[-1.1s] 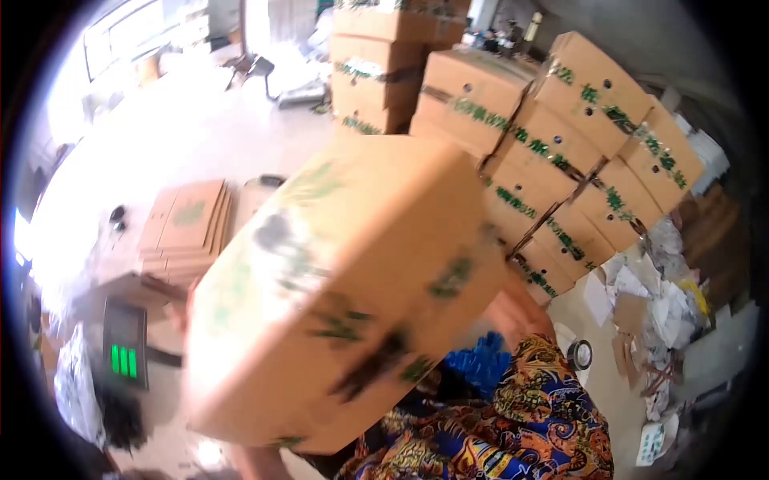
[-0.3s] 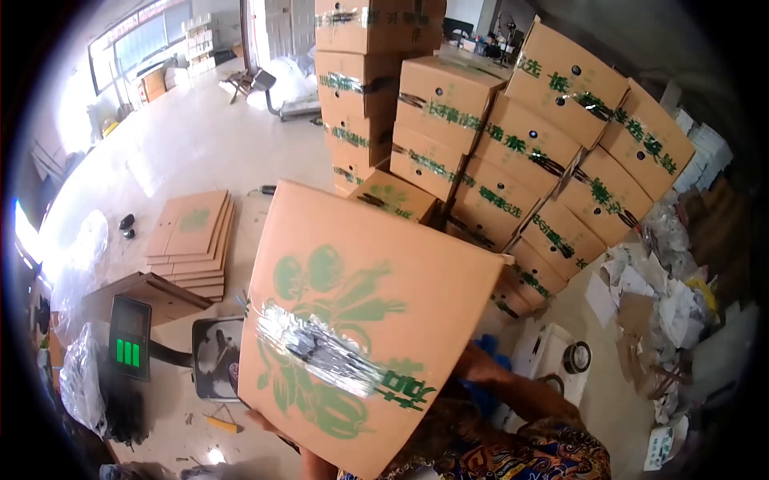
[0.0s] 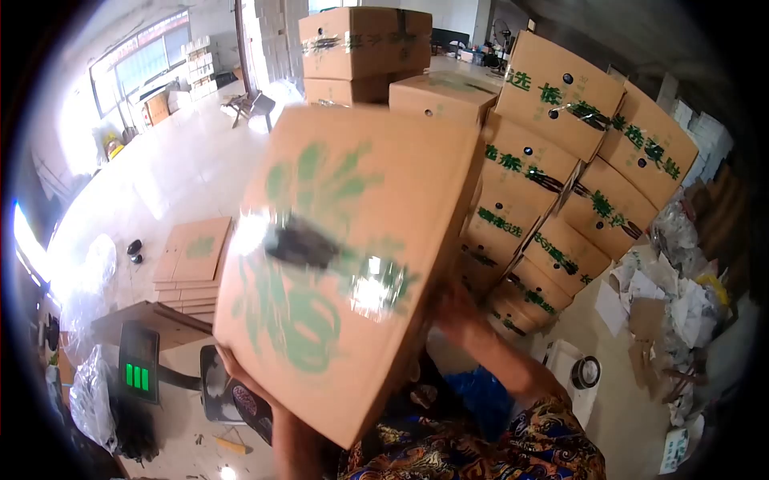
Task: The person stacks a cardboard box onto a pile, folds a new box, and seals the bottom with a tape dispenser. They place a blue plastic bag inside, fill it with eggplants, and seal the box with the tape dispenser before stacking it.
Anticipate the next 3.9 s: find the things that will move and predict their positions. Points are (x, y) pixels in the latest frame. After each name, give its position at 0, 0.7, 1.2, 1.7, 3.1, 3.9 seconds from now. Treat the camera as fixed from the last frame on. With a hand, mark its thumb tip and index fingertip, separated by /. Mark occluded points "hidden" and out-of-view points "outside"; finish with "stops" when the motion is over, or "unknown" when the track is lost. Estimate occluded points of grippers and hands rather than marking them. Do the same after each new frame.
sealed cardboard box with green print: (348, 264) (433, 55) (449, 52) (466, 53) hidden hidden
sealed cardboard box with green print: (559, 96) (559, 96) (559, 96) (559, 99) (439, 221) (365, 214)
left hand: (225, 337)/(244, 309) (420, 69)/(361, 34) (437, 59)/(404, 37) (555, 134)/(554, 119) (399, 312)/(381, 298) (351, 274)/(343, 275)
right hand: (424, 300)/(414, 282) (463, 101)/(481, 96) (469, 108)/(473, 93) (538, 146)/(536, 134) (535, 223)/(510, 207) (429, 238)/(429, 241)

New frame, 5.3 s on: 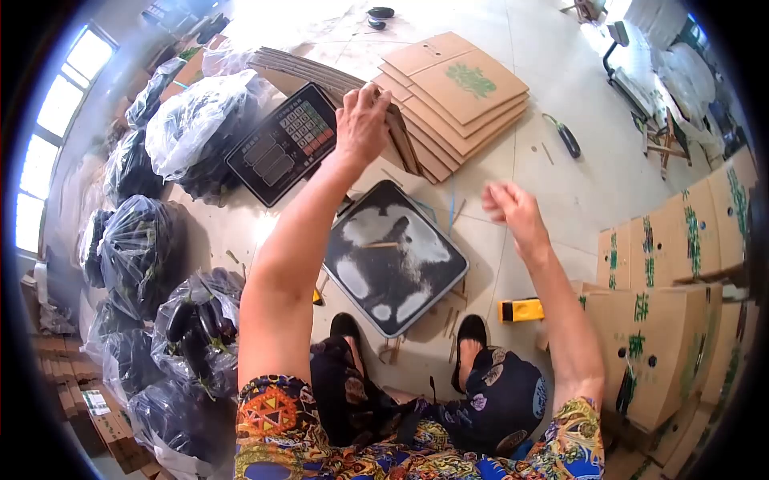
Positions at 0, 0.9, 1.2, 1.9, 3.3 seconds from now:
foldable unsealed cardboard box: (330, 74) (309, 69) (310, 61) (455, 195) (385, 342)
left hand: (381, 123)/(387, 92) (366, 122)/(371, 97) (366, 125)/(371, 98) (330, 175)/(338, 166) (263, 291)/(268, 266)
right hand: (494, 188)/(484, 191) (355, 73)/(358, 78) (367, 75)/(366, 65) (509, 228)/(514, 216) (458, 248)/(473, 241)

